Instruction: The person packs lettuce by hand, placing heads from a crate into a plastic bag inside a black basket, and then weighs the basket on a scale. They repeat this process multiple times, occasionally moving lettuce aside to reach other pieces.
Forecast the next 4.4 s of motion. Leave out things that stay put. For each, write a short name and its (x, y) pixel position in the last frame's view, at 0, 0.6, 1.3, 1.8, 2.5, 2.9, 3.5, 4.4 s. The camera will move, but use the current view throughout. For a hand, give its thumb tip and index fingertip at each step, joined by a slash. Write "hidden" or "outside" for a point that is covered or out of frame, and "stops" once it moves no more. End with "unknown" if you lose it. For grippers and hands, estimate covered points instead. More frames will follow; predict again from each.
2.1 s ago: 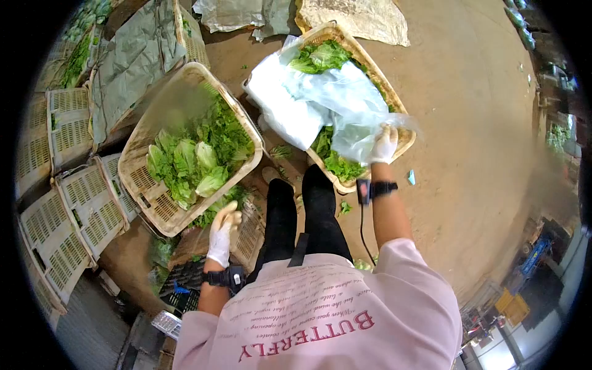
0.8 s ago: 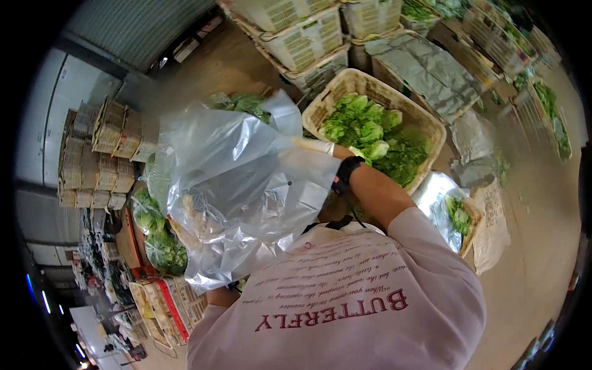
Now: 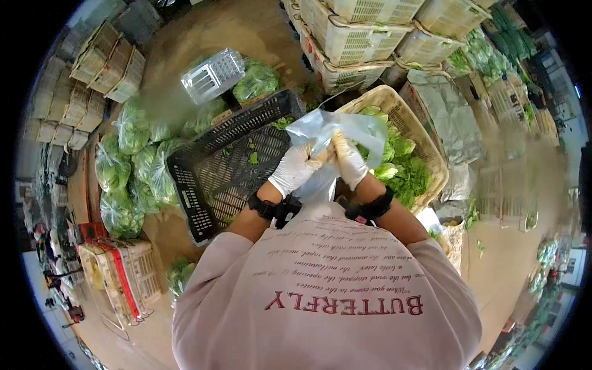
clear plastic bag: (331, 143) (315, 154) (284, 139) (296, 154) (289, 155) (271, 161) (243, 193) (210, 173)
left hand: (323, 162)/(324, 155) (249, 129)/(252, 129) (300, 162)/(299, 159) (212, 185)/(218, 183) (243, 133)/(252, 132) (188, 179)/(185, 175) (192, 242)/(191, 237) (191, 249)/(193, 243)
right hand: (331, 138)/(326, 146) (355, 134)/(349, 128) (329, 129)/(323, 120) (392, 111)/(390, 112) (316, 135)/(328, 96) (344, 84)/(347, 64) (351, 175)/(347, 173) (352, 135)/(348, 141)

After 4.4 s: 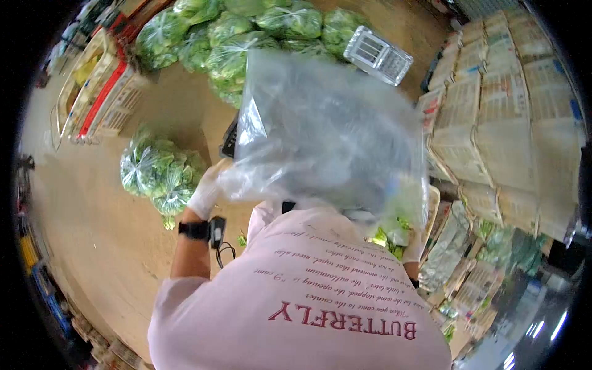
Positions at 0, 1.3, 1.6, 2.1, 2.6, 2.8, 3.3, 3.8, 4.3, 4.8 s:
clear plastic bag: (328, 134) (339, 134) (336, 141) (336, 150) (335, 155) (326, 157) (332, 157) (351, 144) (369, 159) (369, 159)
left hand: (233, 168)/(240, 164) (309, 128)/(311, 111) (297, 138)/(286, 129) (300, 159)/(308, 147) (316, 136)/(308, 129) (304, 130)/(294, 122) (327, 179)/(322, 174) (347, 114)/(344, 110) (476, 285)/(477, 279) (440, 262)/(444, 260)
right hand: (426, 227)/(420, 226) (336, 150)/(338, 141) (345, 172)/(351, 161) (347, 138)/(345, 137) (348, 179)/(348, 176) (346, 193)/(343, 191) (348, 178)/(349, 178) (340, 169)/(338, 167) (394, 263)/(395, 259) (382, 241)/(383, 240)

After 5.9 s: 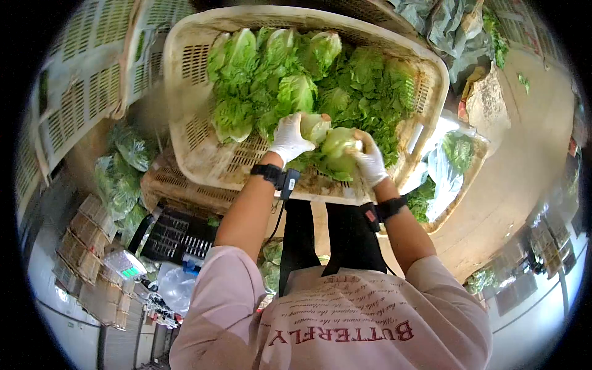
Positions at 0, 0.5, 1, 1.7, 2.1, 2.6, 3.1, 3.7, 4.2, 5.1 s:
clear plastic bag: (176, 287) (176, 287) (176, 287) (202, 267) (200, 275) (194, 283) stops
pale green lettuce head: (311, 129) (249, 330) (198, 314) (179, 239) (179, 252) stops
pale green lettuce head: (339, 150) (284, 335) (213, 315) (200, 247) (195, 256) stops
green lettuce head: (296, 94) (296, 94) (296, 94) (296, 94) (296, 94) (295, 107) (275, 178) (252, 265) (208, 321) (236, 297)
leafy green lettuce head: (320, 54) (320, 54) (320, 54) (320, 54) (320, 54) (320, 54) (320, 54) (311, 124) (227, 330) (206, 240)
left hand: (312, 145)/(302, 116) (219, 340)/(218, 297) (186, 315)/(194, 305) (196, 251)/(181, 243) (183, 269)/(174, 263) (172, 273)/(152, 261) (272, 180)/(260, 141) (239, 274)/(234, 233) (202, 326)/(200, 315) (230, 301)/(226, 289)
right hand: (347, 147)/(352, 132) (278, 340)/(286, 293) (200, 307)/(199, 297) (206, 259)/(210, 251) (252, 194)/(254, 184) (300, 99)/(312, 94) (295, 83)/(312, 70) (327, 131)/(321, 108) (202, 336)/(200, 325) (204, 250)/(213, 240)

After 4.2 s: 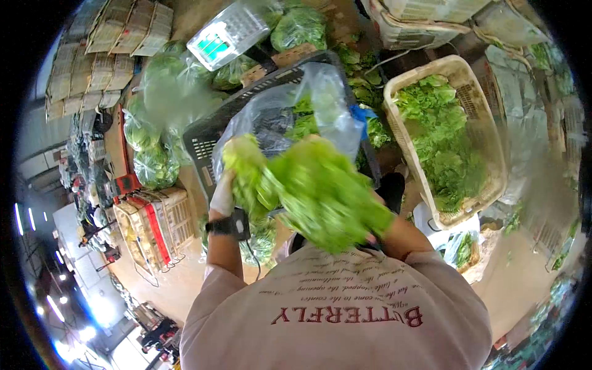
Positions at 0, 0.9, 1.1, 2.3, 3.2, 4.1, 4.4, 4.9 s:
clear plastic bag: (287, 120) (287, 120) (278, 145) (266, 130) (259, 147) (277, 149) (291, 149) (286, 146)
green lettuce head: (250, 174) (270, 198) (261, 196) (285, 125) stops
leafy green lettuce head: (326, 194) (319, 127) (319, 133) (316, 144) (322, 152) (316, 144) stops
loose lettuce leaf: hidden hidden hidden hidden hidden hidden (334, 137) (318, 32)
left hand: (237, 168)/(247, 158) (272, 191)/(263, 181) (263, 188)/(254, 180) (220, 126)/(209, 127) (303, 198)/(301, 179) (320, 167)/(315, 163) (339, 167)/(323, 145) (340, 175)/(335, 167)
right hand: (337, 155)/(309, 151) (327, 128)/(335, 133) (332, 145)/(340, 148) (301, 127)/(299, 117) (336, 149)/(332, 140) (340, 141)/(341, 137) (337, 130)/(341, 127) (327, 76)/(330, 61)

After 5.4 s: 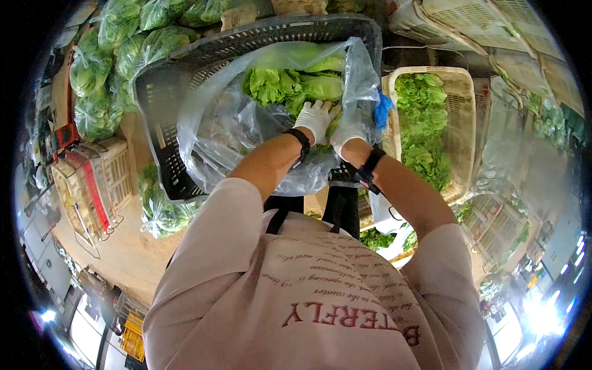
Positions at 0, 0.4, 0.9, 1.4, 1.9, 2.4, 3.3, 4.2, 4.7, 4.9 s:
leafy green lettuce head: (316, 116) (320, 121) (328, 122) (322, 115) stops
long pale lettuce head: hidden hidden hidden hidden (449, 122) (448, 118) (430, 144) (301, 176) (158, 216) (183, 189)
large leafy lettuce head: hidden hidden hidden hidden (424, 165) (424, 165) (410, 162) (485, 178) (276, 128) (253, 117)
left hand: (325, 137)/(336, 109) (331, 136)/(335, 106) (326, 120)/(331, 106) (255, 149)/(254, 145) (446, 145)/(446, 132) (406, 127)/(406, 113) (428, 129)/(423, 129) unknown
right hand: (341, 140)/(340, 138) (345, 160)/(347, 160) (378, 166)/(379, 163) (393, 186)/(391, 168) (448, 141)/(444, 144) (446, 119)/(450, 125) (446, 155)/(447, 166) (504, 191)/(495, 163) (247, 134)/(256, 94) (227, 114)/(249, 91)

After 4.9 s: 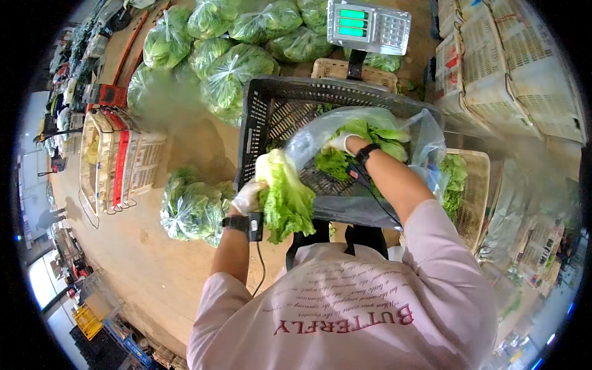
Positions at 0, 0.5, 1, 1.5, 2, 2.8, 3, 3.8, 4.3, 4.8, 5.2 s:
clear plastic bag: (361, 165) (361, 165) (361, 165) (351, 158) (337, 160) (332, 166) (330, 161) (332, 163) (333, 162) (333, 159) (339, 155)
long pale lettuce head: (285, 194) (271, 172) (303, 156) (303, 147) (296, 148) (292, 148) (289, 144) (296, 152) (286, 150) (300, 149) (288, 144)
large leafy lettuce head: (335, 159) (325, 140) (299, 109) stops
left hand: (265, 184)/(275, 175) (248, 170)/(257, 158) (297, 169)/(271, 137) (268, 152)/(270, 144) (248, 139)/(252, 132) (248, 149)/(249, 144) (244, 142)/(247, 137) (254, 150)/(253, 144) (255, 137)/(255, 129) (238, 134)/(237, 130) (268, 143)/(270, 136)
right hand: (323, 149)/(338, 137) (317, 116)/(326, 115) (317, 181)/(334, 142) (297, 135)/(295, 129) (298, 141)/(309, 134) (284, 138)/(285, 135) (274, 137)/(275, 133) (296, 126)/(307, 122) (269, 136)/(279, 126) (304, 129)/(317, 122) (289, 121)/(307, 109)

